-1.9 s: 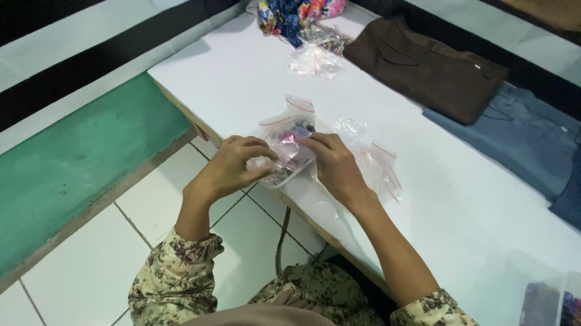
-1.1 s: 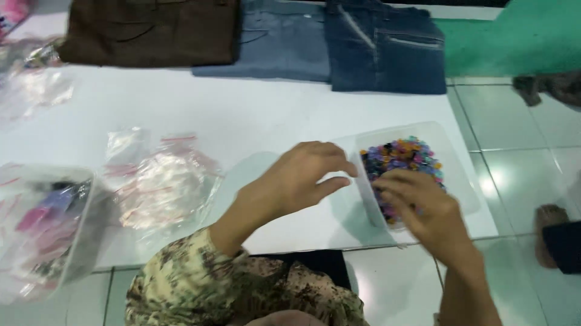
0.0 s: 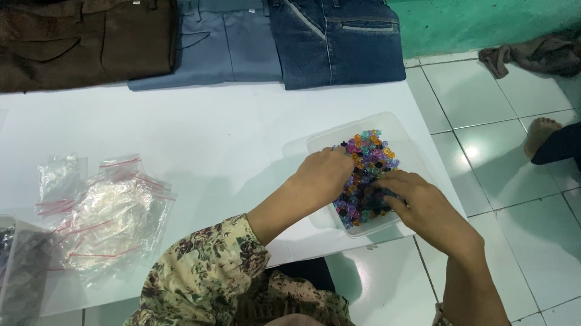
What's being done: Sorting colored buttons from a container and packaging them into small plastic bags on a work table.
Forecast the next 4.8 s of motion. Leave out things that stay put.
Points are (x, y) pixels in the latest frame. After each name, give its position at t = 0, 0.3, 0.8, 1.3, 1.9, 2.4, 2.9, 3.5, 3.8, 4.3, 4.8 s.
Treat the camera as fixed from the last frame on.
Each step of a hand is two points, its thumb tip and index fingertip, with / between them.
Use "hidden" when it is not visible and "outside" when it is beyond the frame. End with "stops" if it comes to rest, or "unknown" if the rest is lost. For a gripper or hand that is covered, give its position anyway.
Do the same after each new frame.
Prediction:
orange button: hidden hidden hidden hidden (251, 182) (237, 190) stops
orange button: hidden hidden hidden hidden (276, 184) (251, 184) stops
left hand: (333, 174)/(337, 176) (344, 157)/(349, 159) (352, 153)/(349, 161) (356, 152)/(355, 154) (244, 193)/(241, 183) (231, 195)/(229, 184) (337, 190)/(342, 181) (343, 182)/(345, 188) (341, 187)/(346, 188) (292, 185)/(304, 176) (239, 211)/(241, 200)
right hand: (388, 199)/(376, 184) (377, 173)/(370, 163) (371, 169)/(369, 170) (378, 160)/(373, 154) (268, 191)/(267, 184) (248, 193)/(248, 181) (364, 185)/(362, 173) (367, 191)/(364, 189) (365, 202)/(364, 199) (350, 189)/(349, 183) (245, 202)/(239, 199)

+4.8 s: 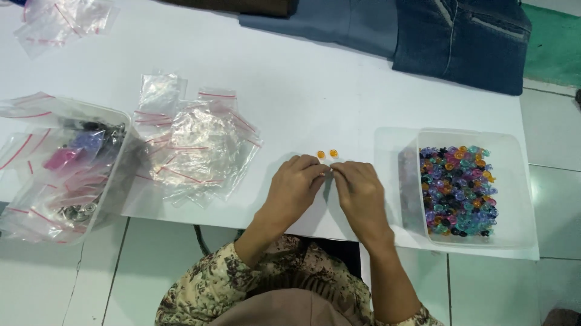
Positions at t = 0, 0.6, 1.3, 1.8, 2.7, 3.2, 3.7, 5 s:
left hand: (320, 177)/(327, 167) (340, 167)/(346, 157) (420, 177)/(429, 181) (429, 172)/(443, 172) (326, 190)/(326, 181) (327, 188)/(327, 173) (406, 198)/(417, 193) (442, 190)/(442, 178)
right hand: (337, 171)/(332, 166) (351, 187)/(351, 169) (452, 183)/(444, 176) (463, 177)/(457, 171) (339, 183)/(338, 174) (337, 186)/(338, 175) (437, 232)/(437, 227) (458, 194)/(458, 190)

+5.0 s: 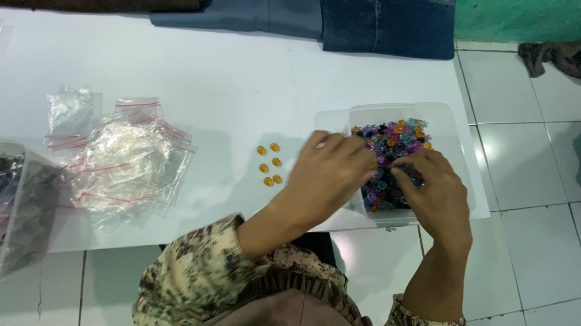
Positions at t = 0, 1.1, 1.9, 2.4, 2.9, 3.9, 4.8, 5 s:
orange button: hidden hidden hidden hidden hidden (268, 108) (263, 130) (264, 133)
orange button: hidden hidden hidden hidden hidden (379, 120) (273, 131) (275, 132)
left hand: (372, 168)/(369, 156) (268, 198)/(256, 189) (286, 183)/(289, 174) (387, 135)/(385, 138) (377, 136)/(378, 138) (266, 108)/(265, 107) (260, 133)/(259, 125) (256, 129)/(256, 123)
right hand: (394, 169)/(395, 164) (281, 195)/(279, 183) (308, 241)/(303, 230) (418, 124)/(413, 115) (415, 135)/(402, 126) (386, 125)/(384, 117) (281, 132)/(279, 130) (281, 133)/(279, 130)

